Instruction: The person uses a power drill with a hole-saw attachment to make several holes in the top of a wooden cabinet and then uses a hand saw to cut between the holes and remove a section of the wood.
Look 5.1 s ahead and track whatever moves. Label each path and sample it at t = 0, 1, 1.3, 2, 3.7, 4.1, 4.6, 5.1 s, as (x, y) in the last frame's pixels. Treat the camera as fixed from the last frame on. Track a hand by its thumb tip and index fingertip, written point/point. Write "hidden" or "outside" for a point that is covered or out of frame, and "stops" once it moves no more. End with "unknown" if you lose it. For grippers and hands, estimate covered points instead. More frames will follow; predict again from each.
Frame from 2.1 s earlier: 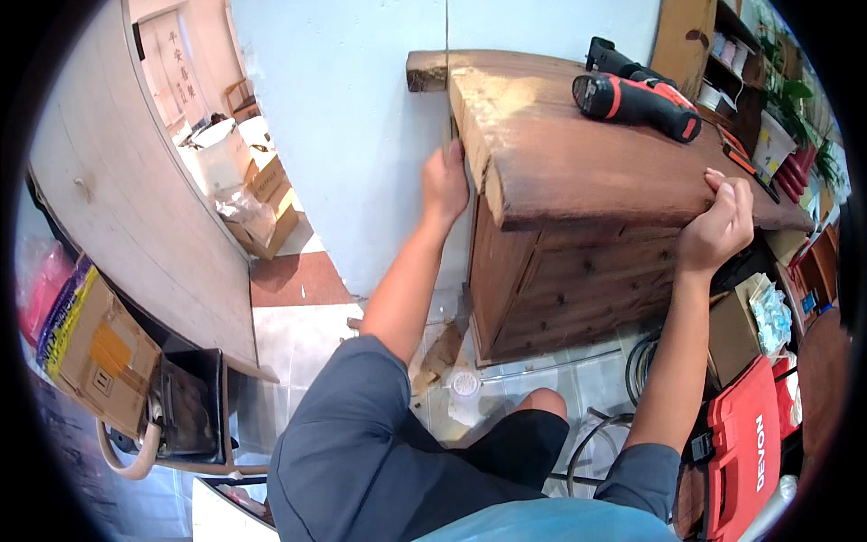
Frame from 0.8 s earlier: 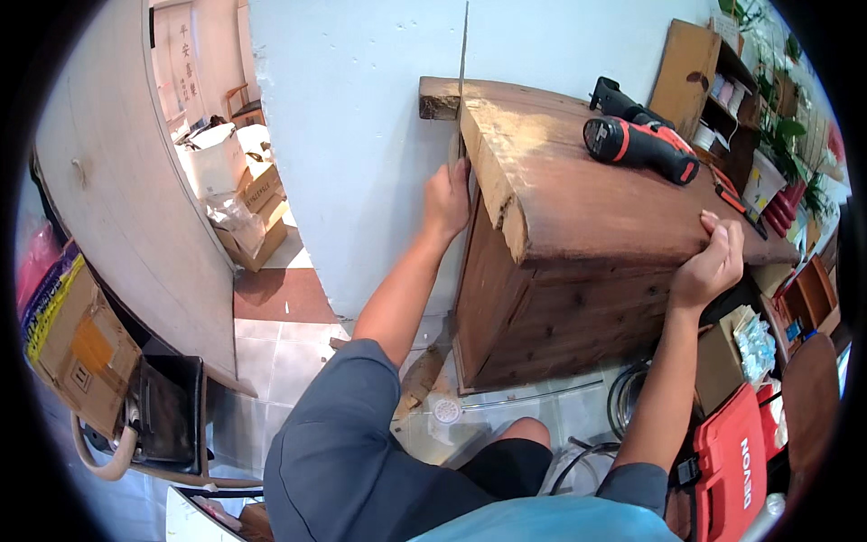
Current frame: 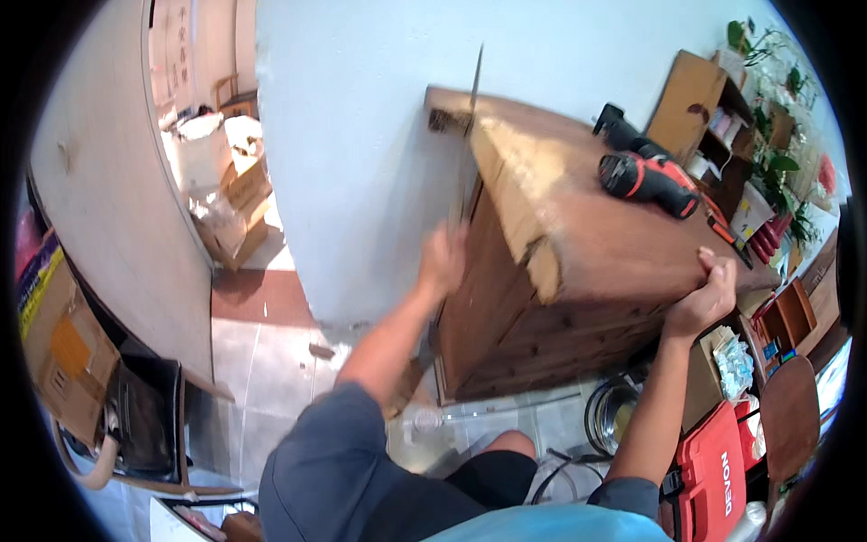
hand saw with wooden handle: (465, 165) (483, 127) (479, 167) (477, 104) (462, 113) (470, 160) (476, 104) (463, 135)
left hand: (462, 222)/(460, 219) (478, 182)/(477, 196) (474, 204)/(479, 209) (451, 221)/(462, 227) (460, 190)/(458, 201) (466, 206)/(460, 218) (475, 165)/(466, 178) (461, 188)/(457, 200)
right hand: (718, 267)/(701, 265) (748, 239)/(731, 237) (737, 250)/(722, 249) (743, 244)/(729, 244) (718, 261)/(699, 257) (720, 267)/(701, 264) (722, 243)/(702, 236) (721, 249)/(701, 244)

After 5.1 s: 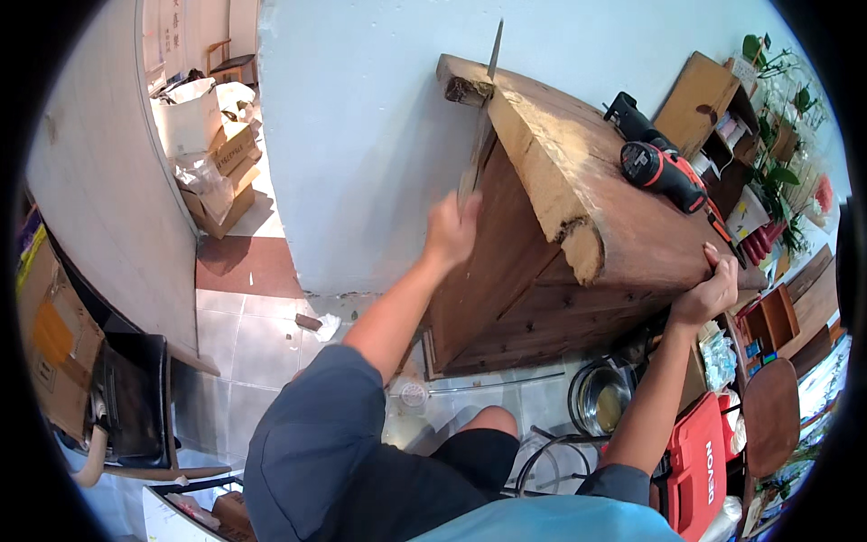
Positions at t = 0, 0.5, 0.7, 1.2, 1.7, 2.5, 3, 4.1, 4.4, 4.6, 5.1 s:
hand saw with wooden handle: (481, 129) (487, 110) (483, 110) (469, 103) (465, 127) (473, 109) (481, 142) (504, 90) (498, 99) (497, 144) (495, 135)
left hand: (478, 183)/(470, 193) (478, 166)/(465, 183) (472, 176)/(462, 184) (460, 174)/(450, 177) (459, 192)/(447, 200) (463, 177)/(454, 187) (477, 197)/(468, 207) (483, 172)/(479, 179) (485, 183)/(482, 184) (488, 198)/(487, 193) (482, 191)/(486, 200)
right hand: (723, 258)/(705, 251) (718, 261)/(700, 247) (714, 260)/(695, 245) (711, 265)/(690, 249) (717, 261)/(696, 247) (711, 267)/(692, 259) (727, 258)/(709, 255) (736, 258)/(723, 256) (733, 266)/(721, 263) (742, 261)/(730, 259) (741, 257)/(729, 257)

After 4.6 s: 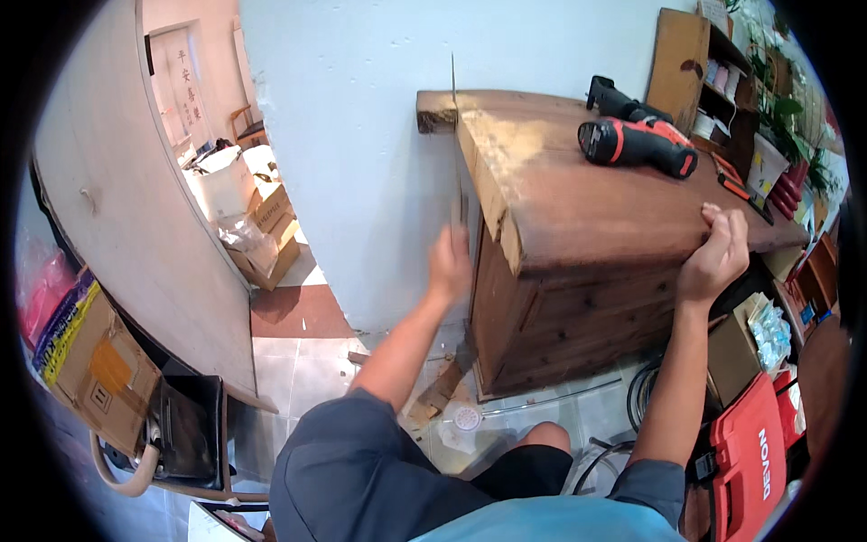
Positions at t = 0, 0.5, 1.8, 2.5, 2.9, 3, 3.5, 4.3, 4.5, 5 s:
hand saw with wooden handle: (457, 169) (457, 162) (454, 162) (450, 134) (460, 208) (454, 146) (462, 118) (457, 145) (457, 122) (450, 127)
left hand: (457, 220)/(460, 215) (454, 214)/(463, 221) (456, 210)/(463, 221) (454, 213)/(459, 223) (462, 239)/(469, 244) (460, 230)/(467, 236) (466, 184)/(469, 186) (453, 227)/(467, 226) (449, 228)/(459, 235) (458, 186)/(467, 197)
right hand: (721, 216)/(709, 219) (719, 211)/(708, 216) (717, 210)/(706, 215) (720, 207)/(711, 214) (713, 230)/(703, 235) (720, 208)/(710, 215) (734, 194)/(724, 202) (724, 237)/(713, 244) (733, 222)/(721, 228) (724, 198)/(715, 207)

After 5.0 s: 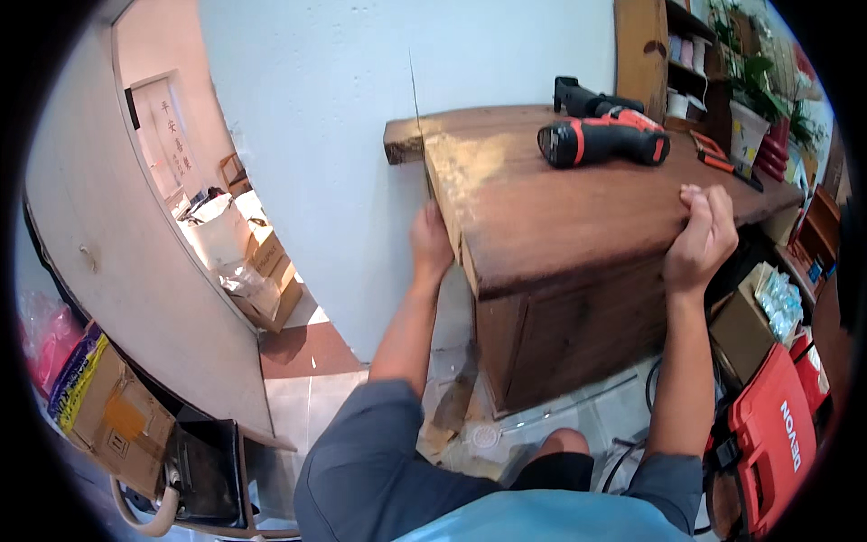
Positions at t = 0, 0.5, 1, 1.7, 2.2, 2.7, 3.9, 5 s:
hand saw with wooden handle: (427, 165) (431, 172) (444, 197) (473, 266) (460, 227) (451, 214) hidden hidden
left hand: (442, 223)/(453, 232) (446, 237)/(452, 241) (461, 244)/(468, 248) (448, 255)/(454, 257) (434, 260)/(442, 256) (434, 273)/(440, 266) (400, 277)/(387, 293) unknown
right hand: (702, 194)/(694, 205) (726, 192)/(718, 201) (704, 185)/(700, 198) (696, 237)/(686, 243) (693, 232)/(681, 239) (687, 225)/(676, 231) unknown

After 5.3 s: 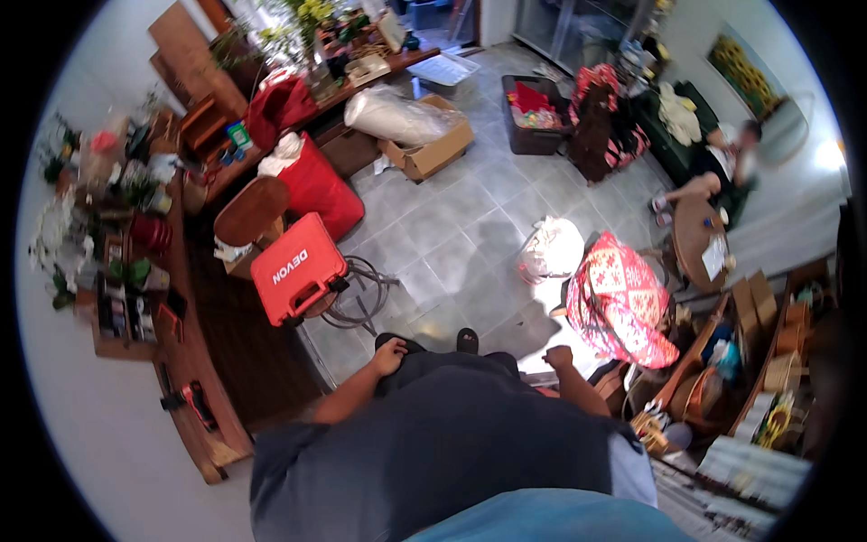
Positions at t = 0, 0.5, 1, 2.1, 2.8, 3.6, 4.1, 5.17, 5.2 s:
left hand: (398, 356)/(402, 345) (398, 292)/(396, 290) (352, 290)/(352, 293) (500, 303)/(495, 315) (478, 378)/(469, 355) (466, 437)/(471, 438) (452, 393)/(457, 391) (410, 492)/(416, 488) (415, 494)/(420, 487)
right hand: (537, 361)/(545, 358) (516, 334)/(516, 340) (493, 229)/(499, 235) (514, 169)/(514, 169) (469, 379)/(468, 377) (330, 389)/(330, 387) (340, 354)/(351, 346) (328, 424)/(328, 414) (334, 423)/(336, 412)

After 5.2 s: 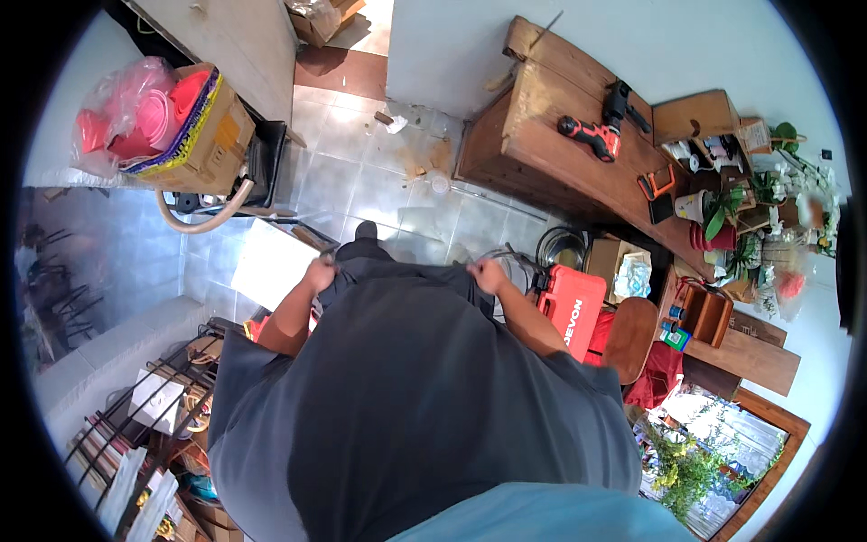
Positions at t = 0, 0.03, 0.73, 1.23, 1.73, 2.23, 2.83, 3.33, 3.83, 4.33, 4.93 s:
hand saw with wooden handle: (518, 64) (518, 64) (518, 64) (518, 64) (517, 49) (503, 58) (521, 35) (517, 33) (512, 54) (509, 49) (501, 62)
left hand: (331, 258)/(329, 263) (324, 261)/(326, 267) (300, 187)/(297, 190) (390, 134)/(384, 132) (489, 83)/(486, 66) (486, 98)/(483, 95) (506, 84)/(504, 84) (503, 84)/(503, 83) (501, 93)/(500, 91) stops
right hand: (470, 265)/(476, 268) (466, 271)/(469, 276) (491, 234)/(498, 241) (574, 136)/(583, 132) (546, 145)/(555, 136) (543, 156)/(547, 149) (557, 159)/(561, 152) (553, 157)/(558, 150) (553, 161)/(557, 155) stops

